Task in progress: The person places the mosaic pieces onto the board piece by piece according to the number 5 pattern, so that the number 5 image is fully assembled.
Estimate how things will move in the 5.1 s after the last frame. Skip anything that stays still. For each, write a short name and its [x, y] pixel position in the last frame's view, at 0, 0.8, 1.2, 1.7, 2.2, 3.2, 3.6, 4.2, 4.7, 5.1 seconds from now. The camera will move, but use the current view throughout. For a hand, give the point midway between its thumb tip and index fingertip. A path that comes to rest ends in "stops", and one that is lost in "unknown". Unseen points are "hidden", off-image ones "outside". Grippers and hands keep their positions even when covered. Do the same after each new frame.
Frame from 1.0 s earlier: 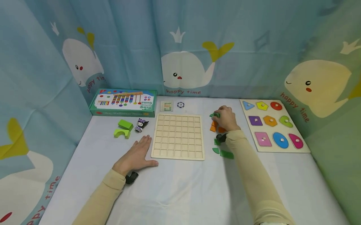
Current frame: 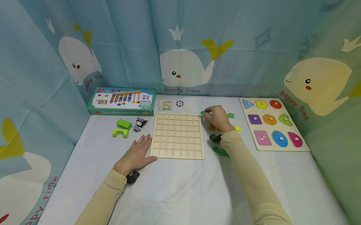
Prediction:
green quarter-circle mosaic piece: [203, 112] [178, 119] [172, 122] stops
right hand: [212, 113] [186, 119] [179, 121] [179, 122] [180, 119] [225, 113] [223, 118] [226, 115] [223, 116] [220, 120]

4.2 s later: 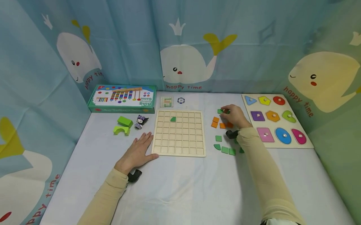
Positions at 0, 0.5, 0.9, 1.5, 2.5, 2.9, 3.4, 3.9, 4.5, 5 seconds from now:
orange square mosaic piece: [215, 119] [215, 119] [215, 120] [216, 118] [199, 115] [184, 119] [174, 123] stops
right hand: [228, 112] [225, 114] [223, 117] [222, 118] [205, 115] [189, 119] [180, 124] stops

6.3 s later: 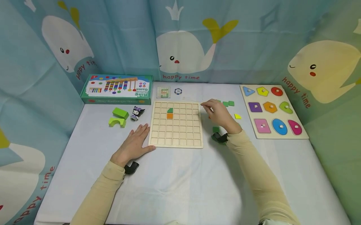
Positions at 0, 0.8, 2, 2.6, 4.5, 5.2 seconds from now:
orange square mosaic piece: hidden [212, 117] [206, 113] [196, 114] [169, 123] [169, 123]
right hand: [209, 106] [220, 118] [214, 114] [204, 115] [177, 124] [177, 124]

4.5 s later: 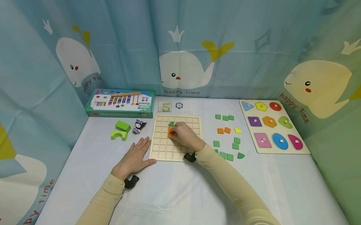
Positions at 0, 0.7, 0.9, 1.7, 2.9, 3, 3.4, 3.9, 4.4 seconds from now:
green square mosaic piece: [218, 117] [218, 117] [218, 117] hidden [218, 116] [217, 117] [217, 116] [214, 116] [208, 113]
right hand: [177, 136] [178, 136] [181, 134] [219, 121] [226, 117] [226, 117] [225, 117] [223, 116] [216, 114]

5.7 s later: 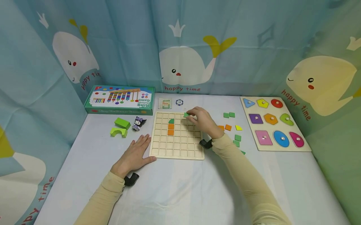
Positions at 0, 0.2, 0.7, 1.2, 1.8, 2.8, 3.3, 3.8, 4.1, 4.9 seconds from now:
green square mosaic piece: [186, 115] [183, 117] [179, 120] stops
green square mosaic piece: [226, 115] [226, 115] [226, 115] [226, 115] [226, 115] [226, 115] [226, 115] [225, 115] [223, 114] [208, 115]
right hand: [193, 116] [190, 117] [186, 121] [184, 121] [185, 120] [228, 110] [236, 114] [234, 116] [233, 115] [217, 116]

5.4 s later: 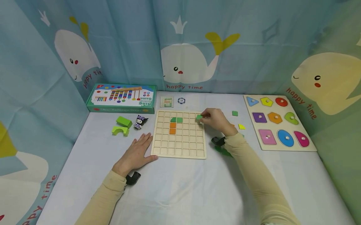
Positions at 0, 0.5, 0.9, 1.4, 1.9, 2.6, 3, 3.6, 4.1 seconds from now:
green square mosaic piece: [199, 117] [190, 119] [187, 120] stops
right hand: [207, 118] [198, 120] [195, 121] [194, 121] [194, 121] [210, 113] [231, 110] [243, 112] [242, 114]

